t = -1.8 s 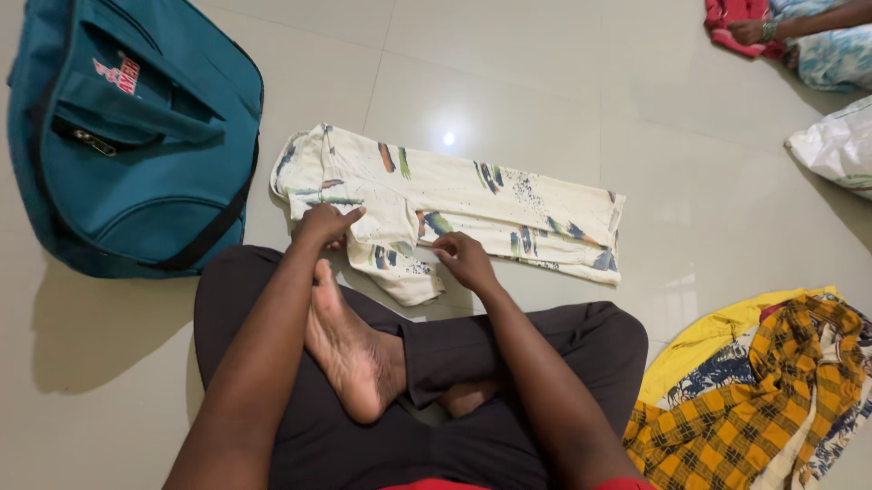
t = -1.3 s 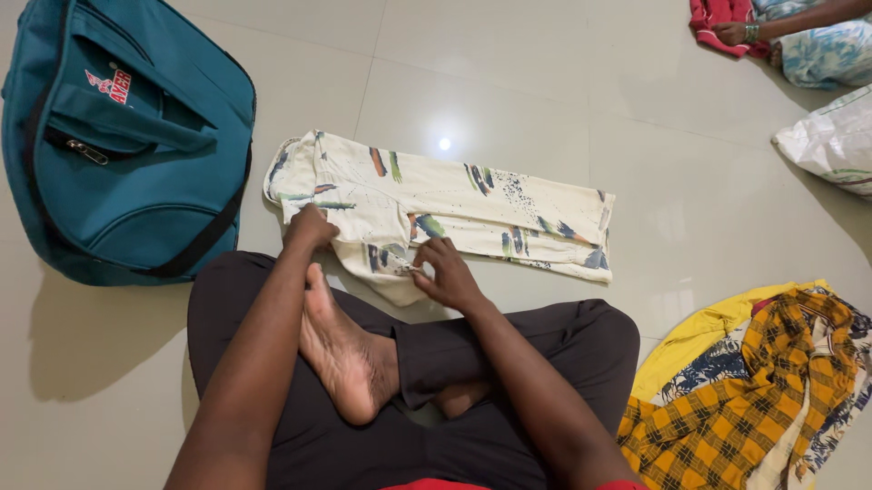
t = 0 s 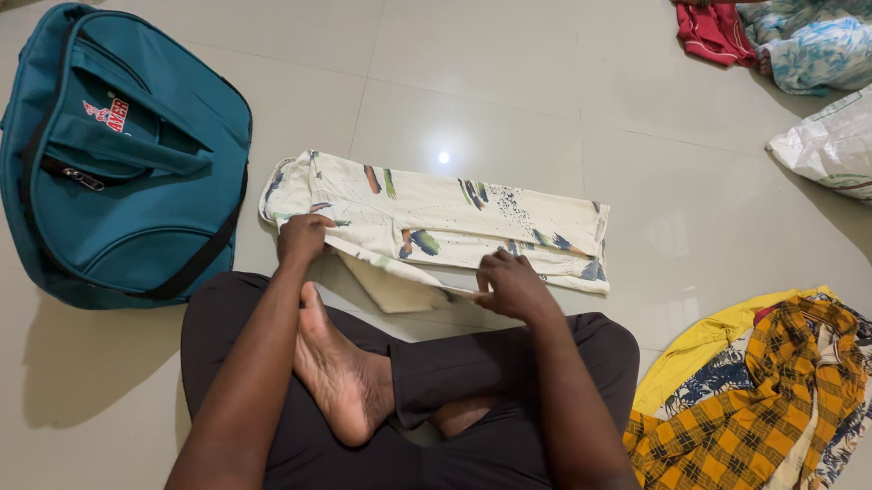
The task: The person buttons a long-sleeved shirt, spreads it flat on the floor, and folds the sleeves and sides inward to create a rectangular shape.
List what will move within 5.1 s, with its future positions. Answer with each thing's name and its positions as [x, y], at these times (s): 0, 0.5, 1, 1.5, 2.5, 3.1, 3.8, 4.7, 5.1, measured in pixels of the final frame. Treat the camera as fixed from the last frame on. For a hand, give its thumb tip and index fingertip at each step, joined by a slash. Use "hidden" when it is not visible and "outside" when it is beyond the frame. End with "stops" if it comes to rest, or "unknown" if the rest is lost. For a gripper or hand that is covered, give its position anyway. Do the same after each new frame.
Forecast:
left hand: [316, 230]/[334, 227] [309, 225]/[327, 217] [330, 210]/[340, 212] [363, 208]/[358, 179] [347, 196]/[348, 179] [340, 193]/[328, 183] [343, 200]/[332, 197] [342, 189]/[332, 180] [364, 198]/[342, 169]
right hand: [482, 300]/[484, 288] [486, 312]/[481, 289] [506, 269]/[498, 241] [569, 269]/[575, 257] [591, 224]/[600, 215] [590, 227]/[597, 223] [595, 217]/[599, 219] [540, 212]/[551, 200] [477, 236]/[490, 204]

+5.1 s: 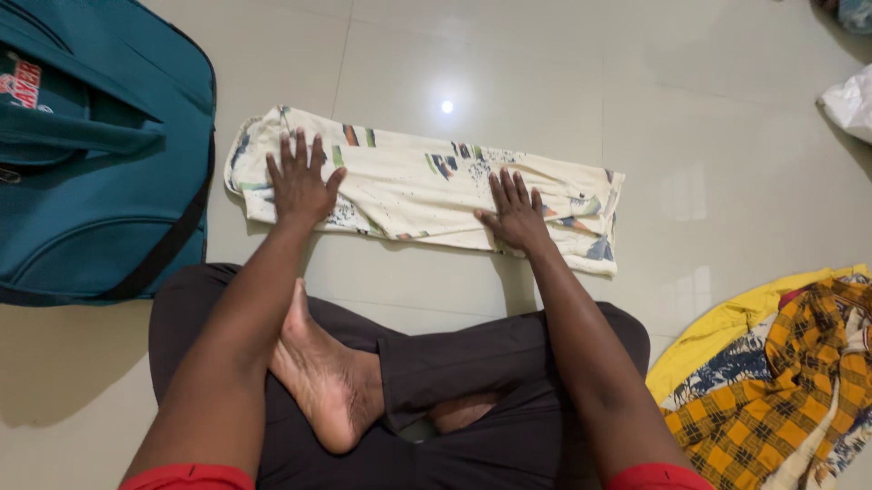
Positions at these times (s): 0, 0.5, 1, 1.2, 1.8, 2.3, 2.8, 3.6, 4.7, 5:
left hand: [346, 170]/[320, 135] [366, 193]/[338, 148] [354, 168]/[323, 130] [350, 172]/[312, 132] [365, 178]/[338, 140] [360, 179]/[331, 137] [436, 231]/[432, 178] [397, 211]/[386, 169] [374, 196]/[355, 155] [369, 196]/[351, 153]
right hand: [477, 213]/[492, 174] [491, 199]/[506, 168] [503, 194]/[512, 165] [509, 190]/[520, 163] [545, 179]/[559, 161] [526, 200]/[541, 173] [527, 194]/[535, 162] [532, 195]/[542, 169] [580, 198]/[600, 184] [544, 206]/[566, 185]

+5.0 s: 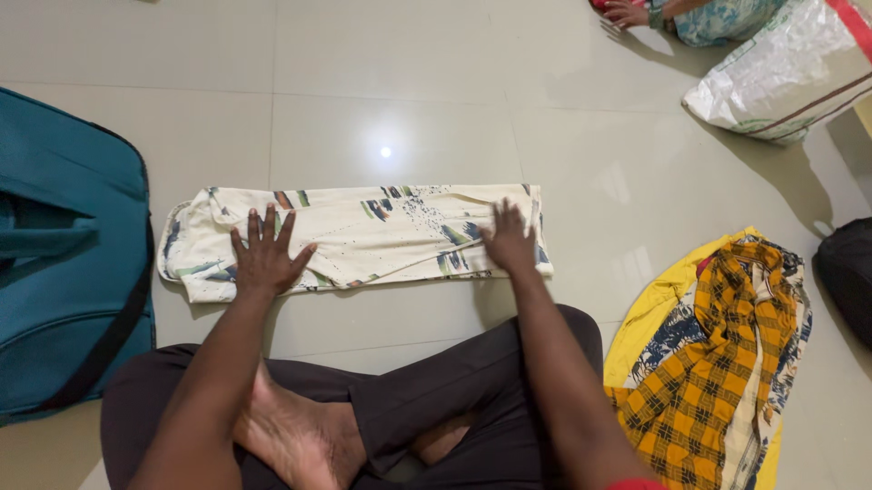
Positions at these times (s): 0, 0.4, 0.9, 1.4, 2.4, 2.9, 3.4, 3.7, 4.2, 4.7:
cream long-sleeved shirt with brushstroke print: [357, 237] [362, 236] [373, 228] [371, 232] [368, 240] [365, 239] [362, 241] [359, 243] stops
left hand: [315, 247]/[290, 210] [280, 243]/[251, 215] [164, 263]/[170, 262] [204, 257]/[198, 259] [295, 251]/[248, 251] [261, 227]/[241, 234] [245, 211]/[238, 215] [228, 195]/[224, 189] [213, 206]/[203, 192] [224, 196]/[198, 190]
right hand: [482, 226]/[497, 204] [456, 255]/[467, 221] [462, 255]/[476, 222] [462, 258]/[474, 223] [458, 250]/[466, 229] [454, 240]/[465, 227] [452, 238]/[465, 227] [455, 232]/[465, 222] [456, 234]/[467, 216] [457, 233]/[467, 214]

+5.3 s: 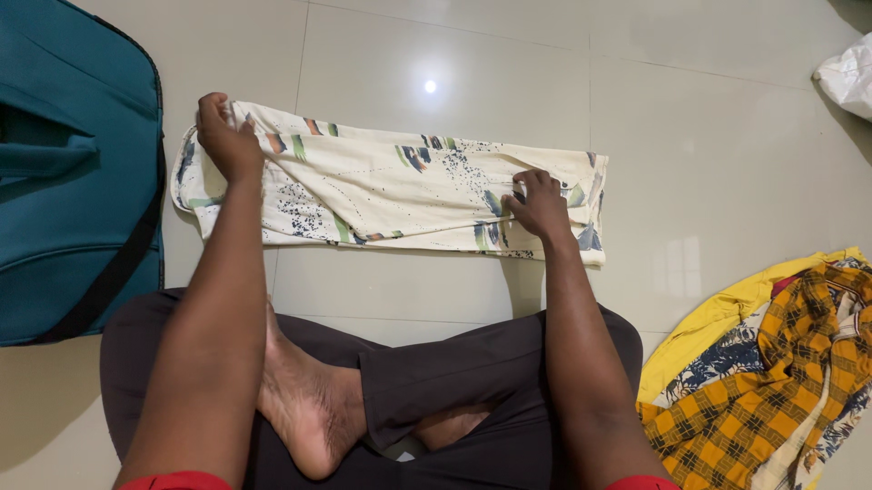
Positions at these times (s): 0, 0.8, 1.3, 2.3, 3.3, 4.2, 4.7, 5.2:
cream long-sleeved shirt with brushstroke print: [391, 191] [393, 190] [393, 183] [400, 195] [397, 194] [366, 189] [342, 184] [332, 185]
left hand: [245, 123]/[224, 99] [302, 140]/[264, 104] [353, 154]/[322, 118] [388, 205]/[369, 159] [390, 182]/[360, 150] [420, 159]/[454, 154] [405, 169]/[428, 156] [390, 170]/[407, 171]
right hand: [505, 201]/[518, 179] [480, 196]/[494, 166] [474, 195]/[488, 161] [599, 201]/[609, 224] [573, 200]/[573, 196] [496, 164]/[505, 126] [478, 176]/[487, 153] [447, 189]/[458, 158]

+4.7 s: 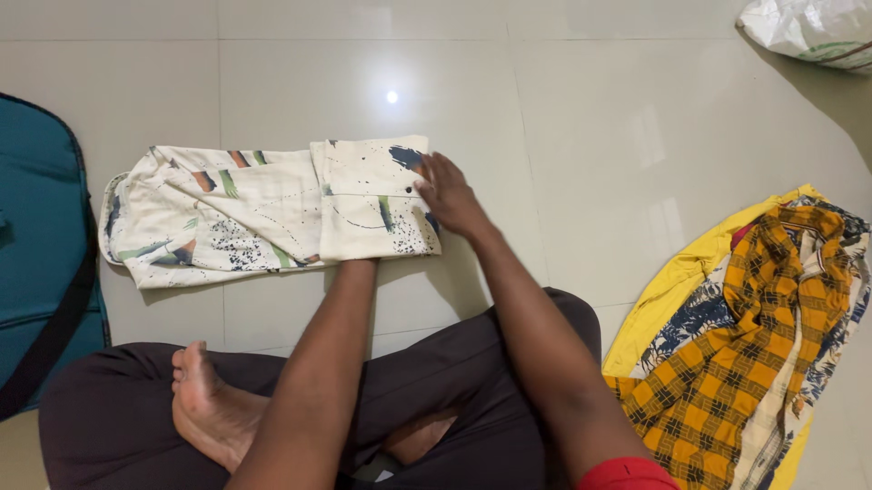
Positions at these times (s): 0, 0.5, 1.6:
left hand: [343, 186]/[368, 168] [331, 189]/[352, 187] [334, 192]/[332, 180]
right hand: [418, 181]/[426, 157] [391, 199]/[399, 166] [372, 194]/[388, 158]

